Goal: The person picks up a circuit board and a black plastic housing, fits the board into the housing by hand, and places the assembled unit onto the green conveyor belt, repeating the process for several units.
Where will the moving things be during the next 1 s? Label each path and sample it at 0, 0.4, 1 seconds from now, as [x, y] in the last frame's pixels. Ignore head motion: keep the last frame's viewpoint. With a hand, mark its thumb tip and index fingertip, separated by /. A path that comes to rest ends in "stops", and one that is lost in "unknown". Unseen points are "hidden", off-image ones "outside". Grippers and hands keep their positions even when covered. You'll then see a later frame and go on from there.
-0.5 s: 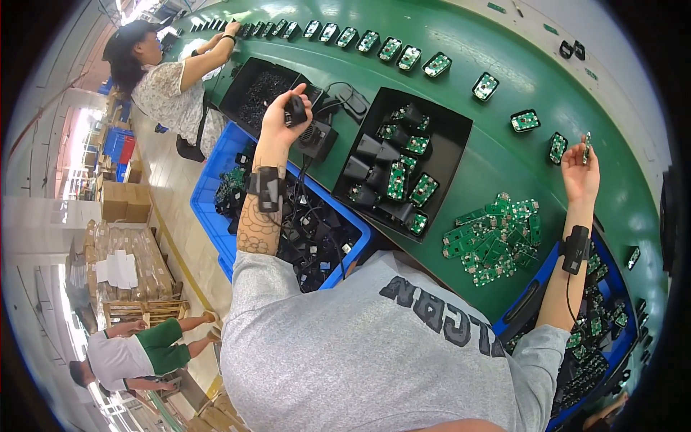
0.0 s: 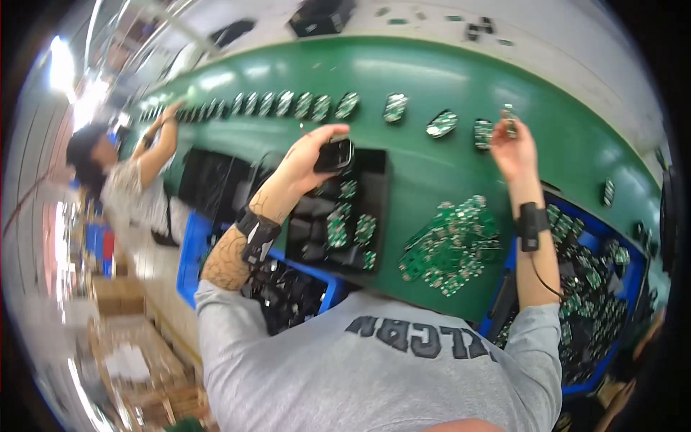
black plastic housing: [334, 156] [433, 98] [459, 72]
left hand: [333, 128]/[346, 128] [435, 85]/[440, 88] [450, 67]/[450, 70]
right hand: [514, 120]/[503, 113] [518, 128]/[507, 120] [518, 135]/[507, 127]

